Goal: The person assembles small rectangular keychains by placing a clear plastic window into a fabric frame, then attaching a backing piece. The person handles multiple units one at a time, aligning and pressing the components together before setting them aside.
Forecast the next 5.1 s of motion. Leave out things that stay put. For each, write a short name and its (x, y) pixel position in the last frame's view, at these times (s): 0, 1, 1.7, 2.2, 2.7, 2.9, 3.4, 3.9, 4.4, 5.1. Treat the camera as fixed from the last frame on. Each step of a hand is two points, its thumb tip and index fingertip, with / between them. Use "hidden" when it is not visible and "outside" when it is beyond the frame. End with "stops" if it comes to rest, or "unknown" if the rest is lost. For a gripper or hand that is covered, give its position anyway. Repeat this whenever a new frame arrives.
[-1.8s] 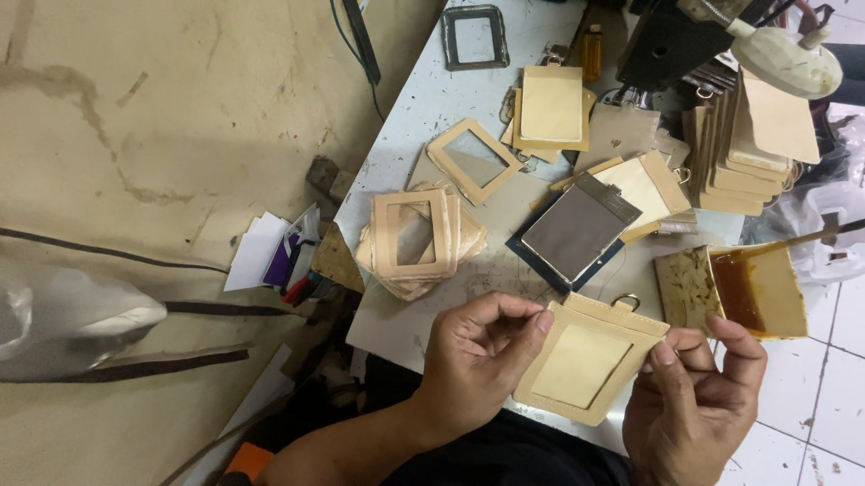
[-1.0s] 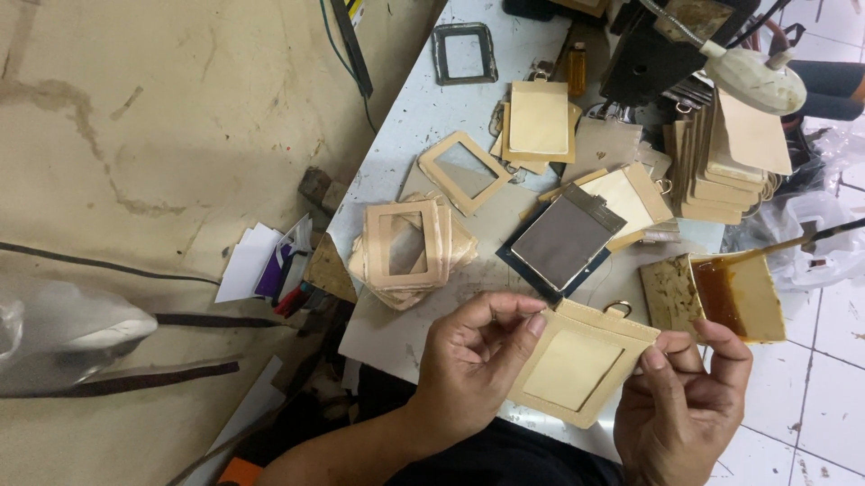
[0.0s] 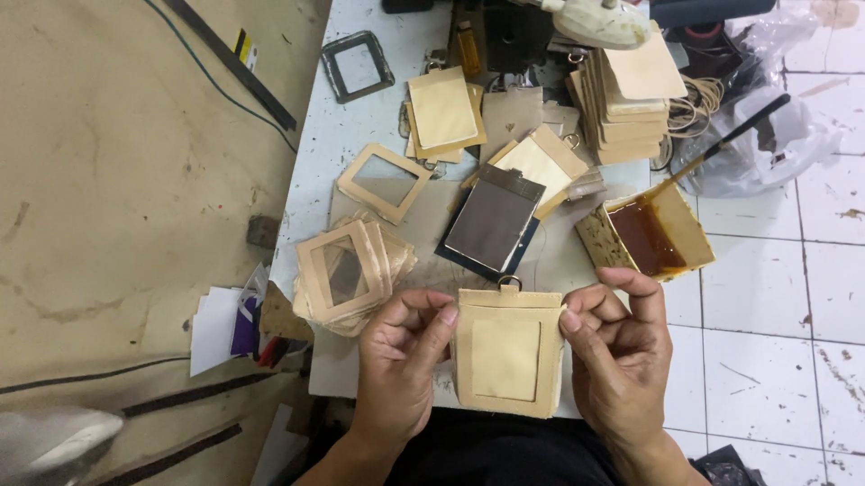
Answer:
tan card holder keychain with clear window and metal ring: (507, 355) (515, 346) (506, 346) (512, 336) (529, 301) (528, 302) (520, 296) (519, 296) (519, 303) (515, 306)
left hand: (450, 312)/(451, 306) (477, 327)/(465, 304) (469, 314)/(472, 303) (487, 313)/(478, 279) (465, 329)/(470, 317) (464, 323)/(472, 312) (453, 309)/(467, 307) (455, 311)/(465, 313) (464, 308)/(466, 312) (443, 296)/(461, 303)
right hand: (568, 320)/(604, 278) (568, 312)/(620, 263) (555, 303)/(588, 247) (538, 293)/(566, 236) (582, 273)/(623, 233) (581, 273)/(620, 233) (574, 270)/(611, 234) (572, 270)/(613, 238) (575, 281)/(621, 252) (567, 284)/(610, 249)

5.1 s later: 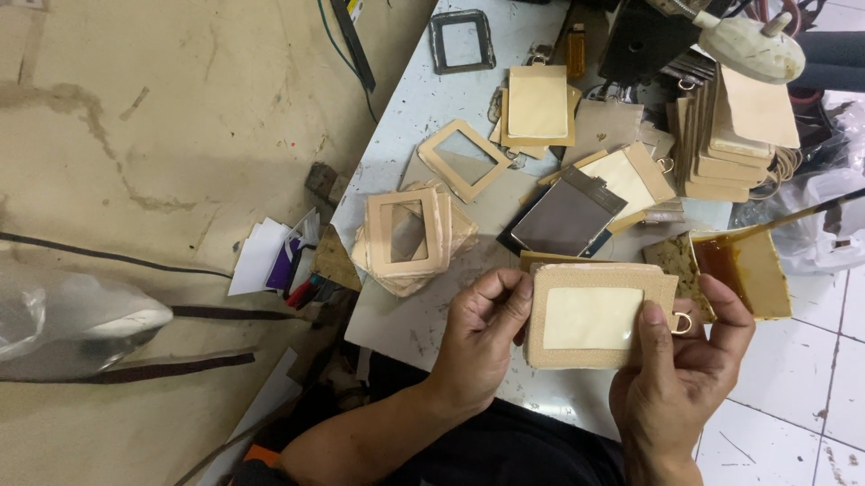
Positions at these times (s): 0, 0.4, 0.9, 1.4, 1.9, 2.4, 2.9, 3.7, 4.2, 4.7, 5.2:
tan card holder keychain with clear window and metal ring: (596, 317) (597, 316) (601, 308) (611, 306) (615, 294) (596, 311) (612, 293) (613, 289) (594, 306) (601, 329) (600, 340)
left hand: (529, 288)/(543, 299) (528, 289)/(543, 309) (536, 317)/(547, 331) (538, 322)/(545, 337) (545, 285)/(552, 290) (550, 261)/(550, 268) (529, 264)/(549, 262) (551, 283)/(559, 272) (564, 300)/(558, 291) (576, 316)/(566, 307) (579, 319)/(574, 305)
right hand: (655, 310)/(709, 287) (657, 306)/(714, 287) (658, 298)/(715, 283) (668, 298)/(724, 283) (658, 318)/(723, 295) (618, 348)/(681, 311) (631, 334)/(694, 301) (624, 329)/(684, 296) (658, 324)/(734, 281) (664, 319)/(696, 262) (662, 317)/(685, 262)

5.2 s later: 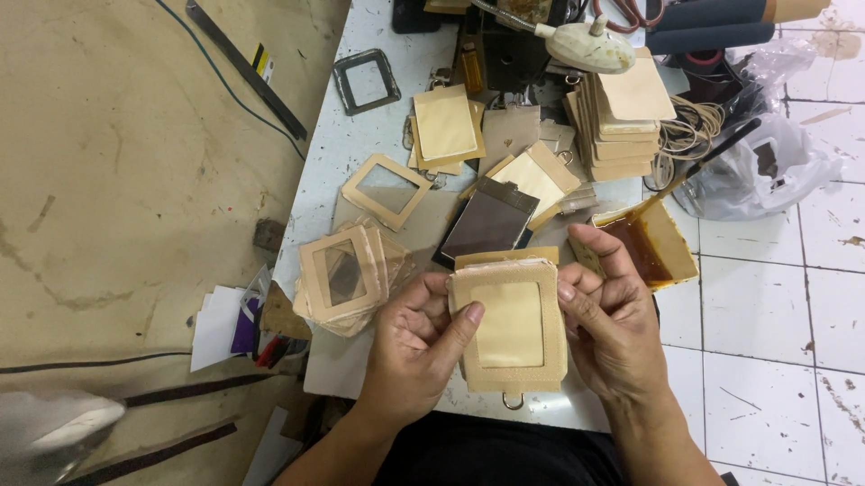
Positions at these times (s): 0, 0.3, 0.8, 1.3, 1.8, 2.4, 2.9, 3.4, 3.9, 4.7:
tan card holder keychain with clear window and metal ring: (508, 324) (511, 325) (509, 321) (519, 316) (523, 313) (522, 312) (527, 309) (527, 309) (529, 311) (496, 270)
left hand: (479, 308)/(474, 297) (480, 309)/(476, 297) (481, 304)/(475, 292) (471, 286)/(473, 276) (474, 294)/(477, 282) (469, 301)/(475, 286) (475, 307)/(486, 290) (471, 296)/(484, 292) (478, 296)/(489, 289) (456, 290)/(445, 256)
right hand: (560, 288)/(575, 231) (558, 289)/(560, 258) (574, 289)/(574, 251) (562, 268)/(589, 236) (565, 264)/(591, 235) (563, 266)/(593, 239) (568, 263)/(593, 238) (570, 263)/(595, 238) (569, 264)/(595, 239) (566, 279)/(628, 251)

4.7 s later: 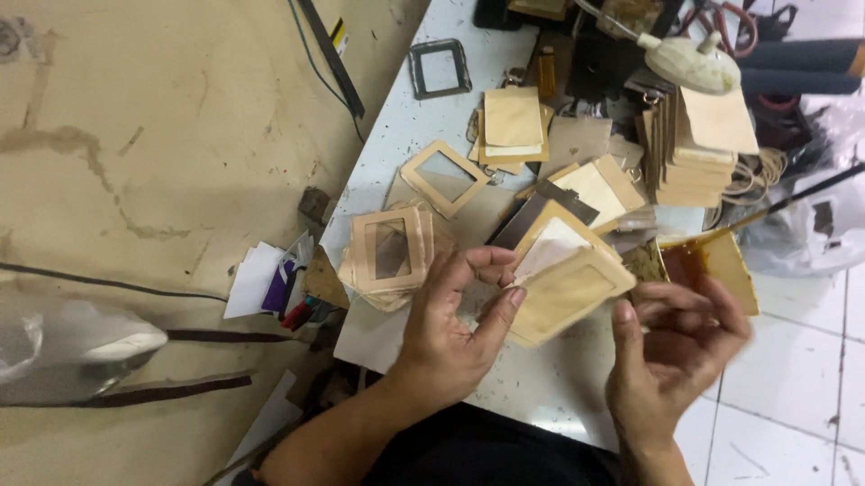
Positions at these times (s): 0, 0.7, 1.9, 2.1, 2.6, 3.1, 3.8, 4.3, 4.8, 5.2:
tan card holder keychain with clear window and metal ring: (564, 281) (526, 368) (515, 380) (514, 378) (515, 379) (530, 369) (528, 346) (539, 320) (544, 319) (552, 325)
left hand: (517, 294)/(512, 258) (517, 356)/(529, 325) (509, 359)/(512, 355) (502, 358)/(508, 342) (499, 370)/(507, 353) (513, 357)/(514, 346) (506, 335)/(503, 318) (508, 321)/(492, 307) (518, 323)/(502, 314) (522, 328)/(508, 316)
right hand: (627, 303)/(702, 286) (547, 373)/(566, 325) (539, 370)/(546, 327) (542, 366)/(547, 325) (539, 362)/(543, 319) (579, 353)/(580, 311) (574, 312)/(571, 270) (562, 263)/(543, 209) (559, 265)/(544, 206) (568, 268)/(545, 209)

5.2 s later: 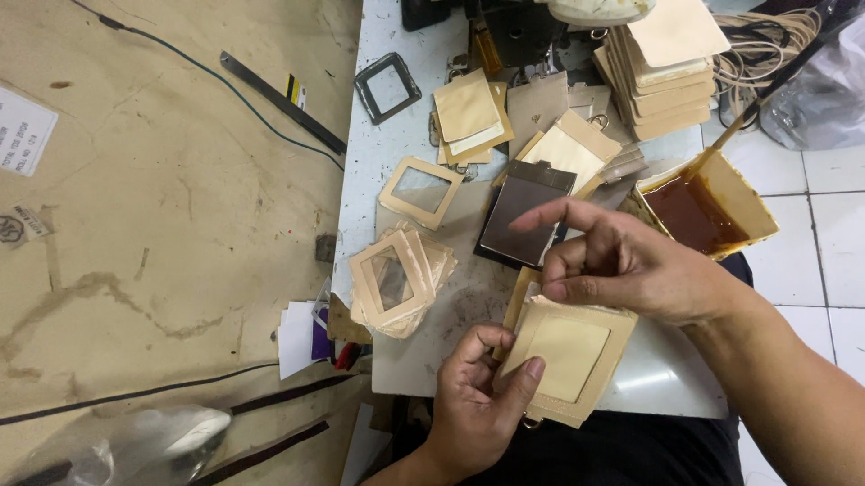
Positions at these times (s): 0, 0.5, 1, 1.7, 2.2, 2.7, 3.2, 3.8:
tan card holder keychain with clear window and metal ring: (565, 359) (557, 353) (552, 355) (548, 345) (545, 342) (536, 335) (529, 348) (506, 286)
left hand: (538, 365)/(520, 354) (528, 359)/(512, 350) (525, 359)/(510, 348) (523, 356)/(507, 346) (525, 351)/(519, 322) (510, 337)/(506, 331) (512, 346)/(507, 345) (476, 329)/(474, 314)
right hand: (561, 295)/(516, 235) (567, 297)/(523, 231) (583, 302)/(543, 233) (585, 321)/(571, 228) (578, 316)/(557, 237) (561, 325)/(546, 235) (553, 325)/(539, 230) (540, 297)/(554, 180)

